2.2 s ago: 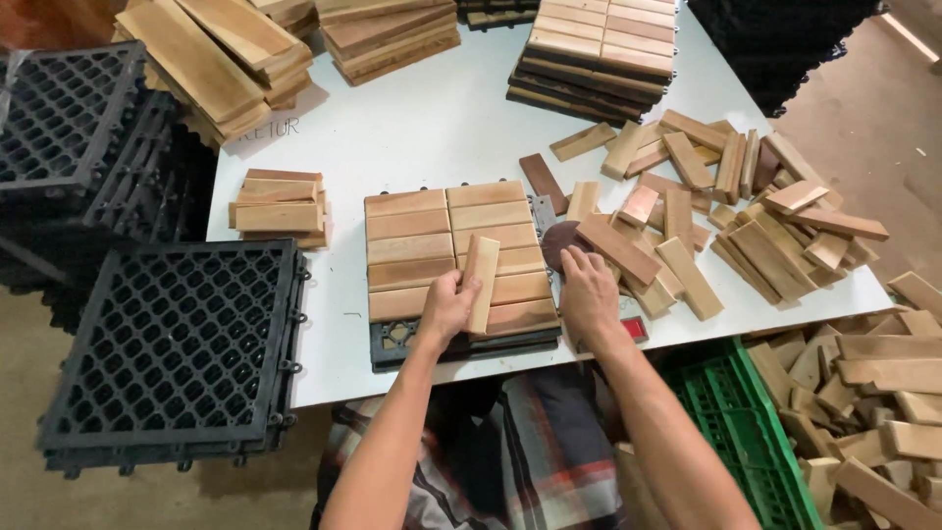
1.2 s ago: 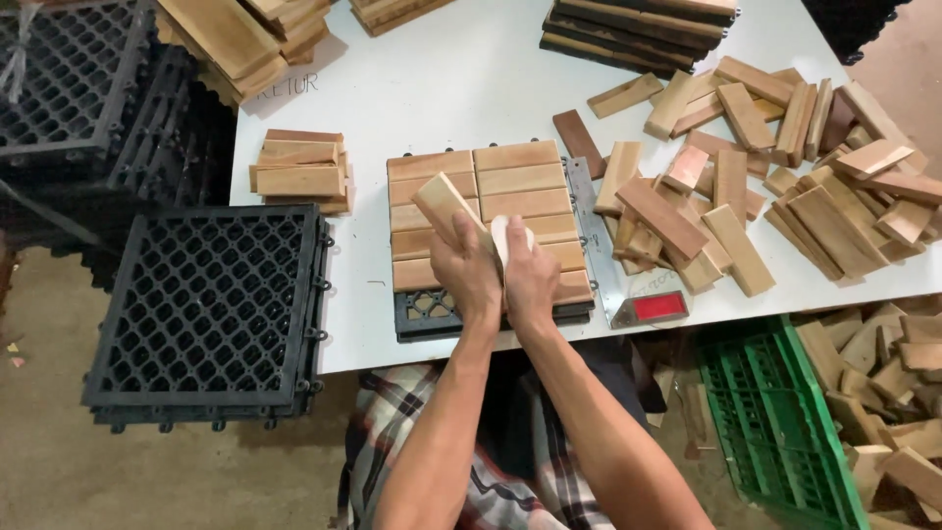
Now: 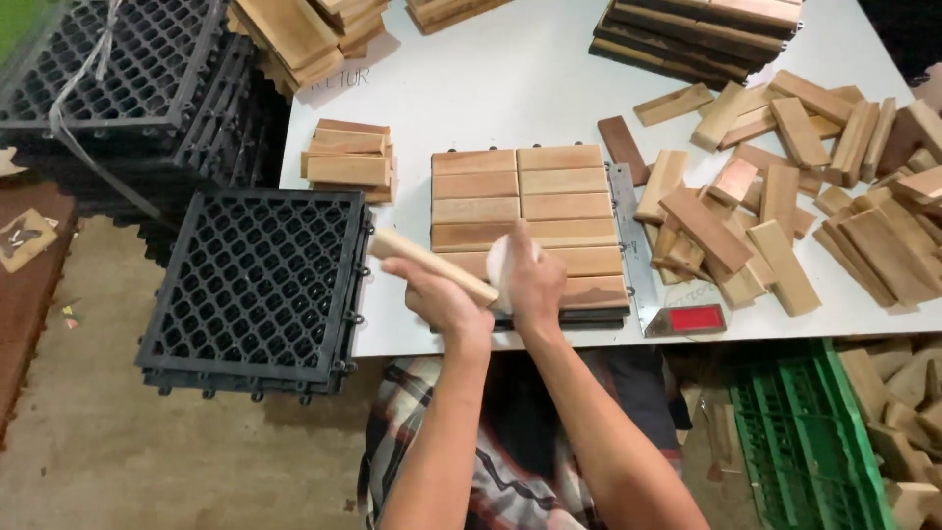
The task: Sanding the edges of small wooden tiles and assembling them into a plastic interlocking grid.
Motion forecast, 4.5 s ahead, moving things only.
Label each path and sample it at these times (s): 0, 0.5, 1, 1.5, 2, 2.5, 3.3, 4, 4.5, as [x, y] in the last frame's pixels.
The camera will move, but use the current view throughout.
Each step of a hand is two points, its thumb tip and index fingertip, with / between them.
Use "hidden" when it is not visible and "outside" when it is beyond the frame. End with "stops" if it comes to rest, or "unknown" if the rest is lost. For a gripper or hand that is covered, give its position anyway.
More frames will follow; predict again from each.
light wooden slat: [434, 266] [434, 261] [449, 252] [461, 272] [473, 249] [497, 236] [557, 245] [502, 266] [481, 287]
round sandpaper disc: [505, 269] [527, 279] [496, 291] [528, 265] [562, 268] [539, 278] [617, 219] [568, 293] [549, 284]
left hand: [387, 257]/[436, 256] [388, 236]/[438, 243] [421, 236]/[471, 253] [414, 251]/[451, 270] [453, 226]/[469, 229] [506, 225]/[509, 215] [514, 285]/[541, 277] [487, 252]/[490, 224] [518, 267]/[485, 266]
right hand: [520, 224]/[510, 270] [553, 234]/[533, 273] [493, 238]/[500, 285] [556, 231]/[535, 249] [573, 231]/[552, 231] [569, 264]/[524, 226] [586, 209]/[608, 172] [541, 282]/[573, 262] [534, 268]/[553, 235]

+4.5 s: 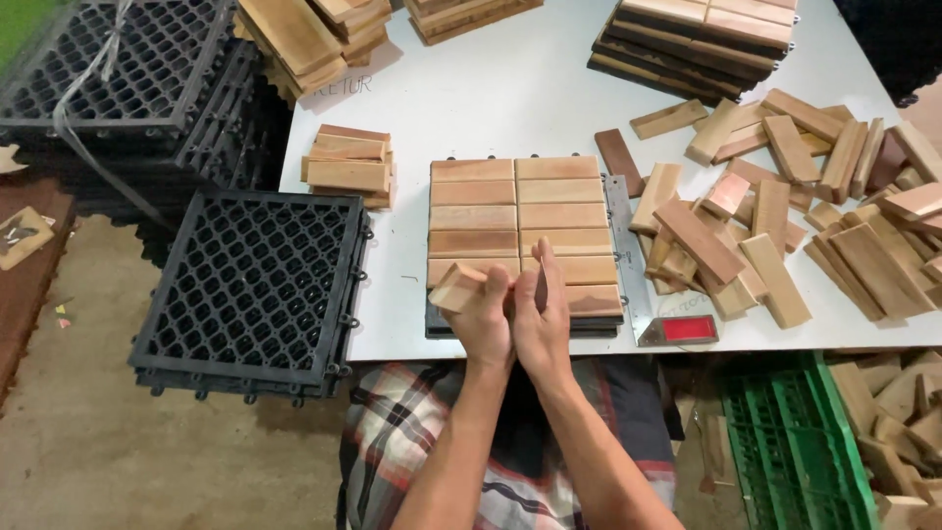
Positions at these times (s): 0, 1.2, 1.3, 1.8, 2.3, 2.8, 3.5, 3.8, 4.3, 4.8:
light wooden slat: [474, 290] [472, 301] [475, 294] [463, 295] [477, 270] [479, 258] [469, 268] [460, 269] [469, 274] [463, 278]
round sandpaper disc: [540, 287] [537, 304] [536, 306] [555, 293] [542, 300] [544, 309] [546, 323] [550, 334] [507, 341] [534, 334]
left hand: [511, 271]/[477, 270] [515, 273]/[510, 308] [490, 259]/[485, 294] [446, 261]/[459, 282] [458, 225]/[482, 240] [466, 206]/[493, 225] [457, 215]/[475, 231] [446, 217]/[464, 233] [456, 230]/[475, 247] [437, 225]/[459, 241]
right hand: [526, 271]/[545, 240] [543, 264]/[505, 262] [538, 253]/[505, 262] [570, 268]/[556, 236] [527, 284]/[527, 236] [517, 300]/[512, 272] [540, 333]/[537, 298] [544, 333]/[536, 299] [509, 337]/[493, 313] [534, 341]/[528, 365]

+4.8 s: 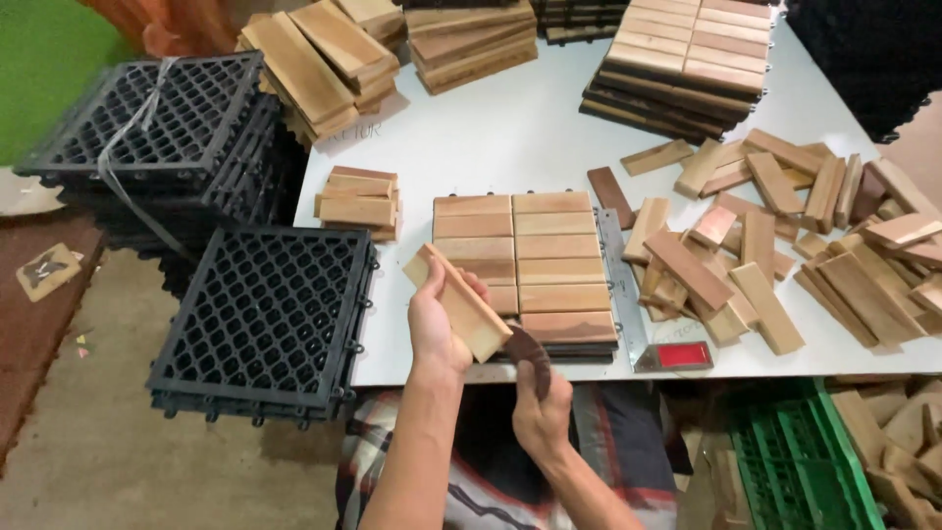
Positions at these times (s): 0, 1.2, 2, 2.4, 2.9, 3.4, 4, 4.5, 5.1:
light wooden slat: [459, 303] [467, 302] [495, 352] [487, 337] [489, 357] [487, 356] [484, 341] [490, 307] [519, 301]
round sandpaper disc: [528, 358] [548, 354] [555, 294] [540, 322] [565, 316] [567, 320] [522, 336] [566, 287] [566, 287]
left hand: [435, 254]/[456, 269] [456, 255]/[475, 276] [518, 318]/[525, 322] [496, 297]/[507, 300] [504, 325]/[519, 326] [486, 311]/[493, 345] [469, 297]/[483, 331] [470, 287]/[447, 249] [478, 329]/[458, 276]
right hand: [528, 364]/[523, 388] [544, 351]/[535, 321] [558, 278]/[558, 274] [530, 324]/[511, 334] [566, 314]/[534, 296] [564, 333]/[553, 296] [521, 343]/[503, 302] [521, 356]/[535, 294] [555, 325]/[581, 269]

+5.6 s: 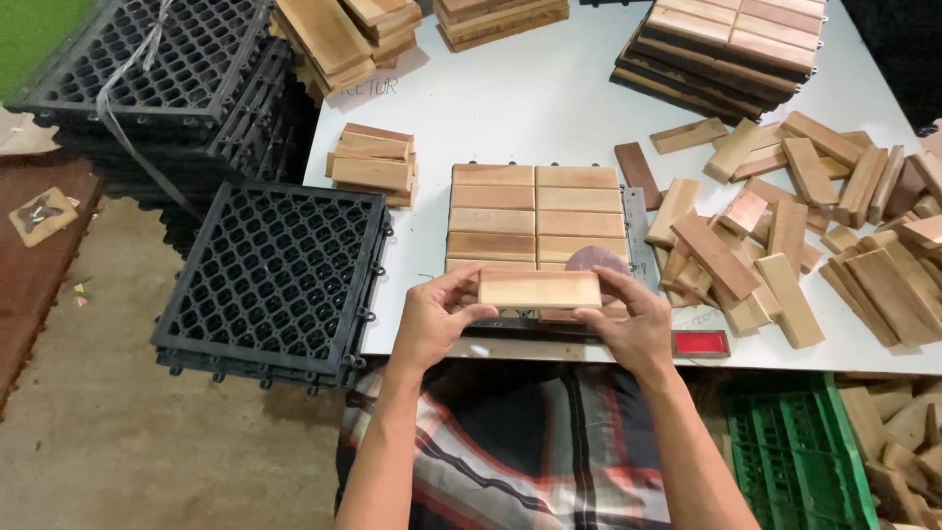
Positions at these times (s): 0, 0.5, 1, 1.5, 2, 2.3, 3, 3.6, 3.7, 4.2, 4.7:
light wooden slat: [539, 289] [489, 302] [487, 302] [487, 302] [502, 293] stops
round sandpaper disc: [596, 266] [596, 266] [596, 266] [596, 266] [599, 260] [600, 258] [654, 239] [633, 216] [617, 226] [535, 232] [481, 261]
left hand: [497, 312]/[484, 266] [458, 314]/[442, 284] [519, 321]/[494, 264] [538, 300]/[519, 250] [571, 309]/[548, 249] [575, 306]/[548, 250] [611, 302]/[597, 250] [668, 375]/[666, 325] [667, 381]/[670, 327] [484, 245]/[472, 232] [584, 287]/[571, 267]
right hand: [573, 315]/[599, 265] [516, 319]/[537, 287] [534, 326]/[554, 278] [538, 309]/[553, 263] [604, 271]/[644, 238] [591, 275]/[631, 255] [650, 260]/[661, 237] [658, 223]/[660, 211] [645, 224]/[647, 213] [561, 228]/[562, 216] [634, 262]/[637, 257]

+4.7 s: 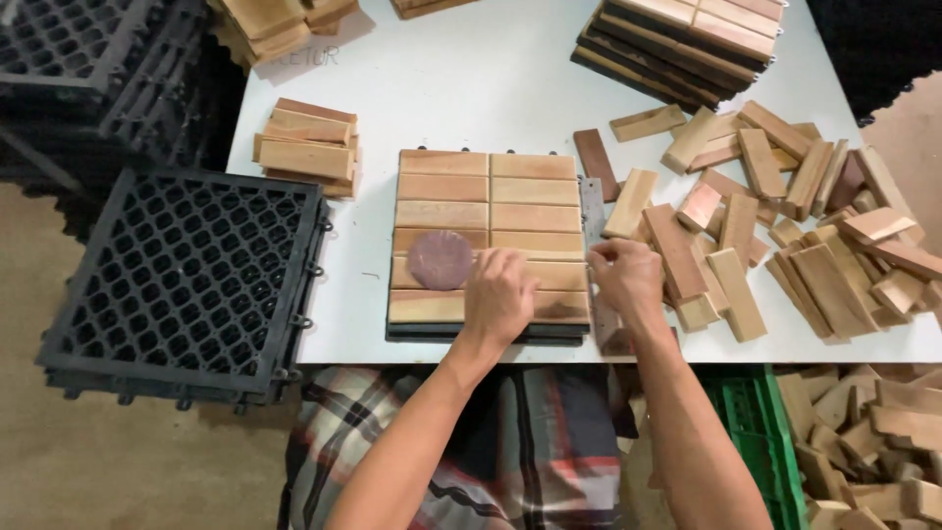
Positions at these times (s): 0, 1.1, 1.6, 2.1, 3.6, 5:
metal try square with red handle: [599, 272] [619, 241] [532, 232] [532, 245] [521, 244] [517, 243]
left hand: [539, 284]/[526, 264] [618, 153]/[609, 117] [539, 142]/[530, 118] [542, 162]/[538, 138] [540, 164]/[530, 143] [544, 168]/[534, 162]
right hand: [590, 256]/[593, 251] [613, 299]/[624, 300] [547, 270]/[556, 271] [539, 266]/[550, 281] [536, 269]/[544, 284] [537, 285]/[545, 291]

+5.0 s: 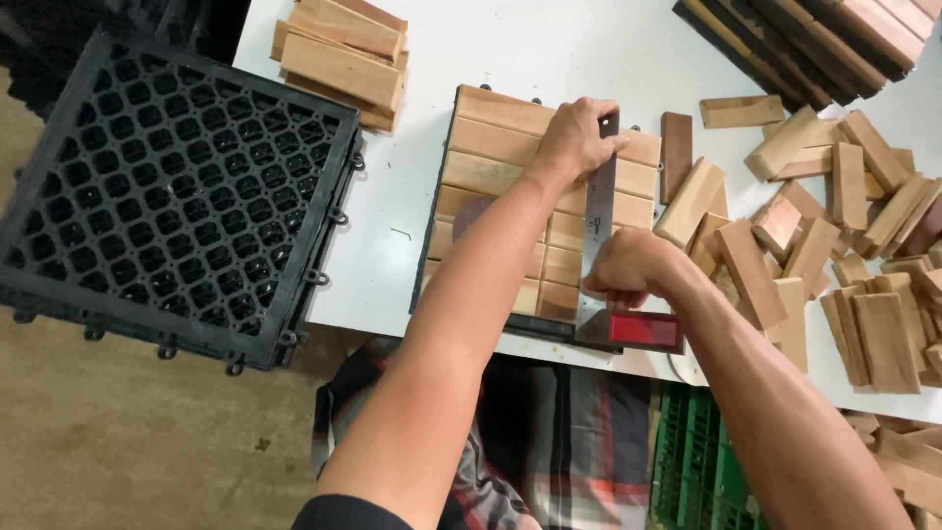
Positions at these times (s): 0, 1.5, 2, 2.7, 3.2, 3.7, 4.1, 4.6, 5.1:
metal try square with red handle: [598, 240] [524, 216] [528, 216] [530, 214] [525, 211] [521, 212] [522, 213] [577, 221] [570, 242]
left hand: [627, 143]/[615, 132] [533, 149]/[557, 126] [536, 148]/[558, 133] [531, 145]/[555, 131] [515, 145]/[551, 132] [494, 150]/[555, 131] [492, 147]/[547, 137] [550, 184]/[592, 116] [542, 203]/[525, 146]
right hand: [598, 286]/[608, 297] [516, 263]/[521, 273] [511, 268]/[526, 279] [516, 267]/[548, 261] [515, 265]/[545, 259] [522, 264]/[536, 271] [520, 270]/[531, 281] [571, 259]/[581, 282] [560, 279]/[569, 293]

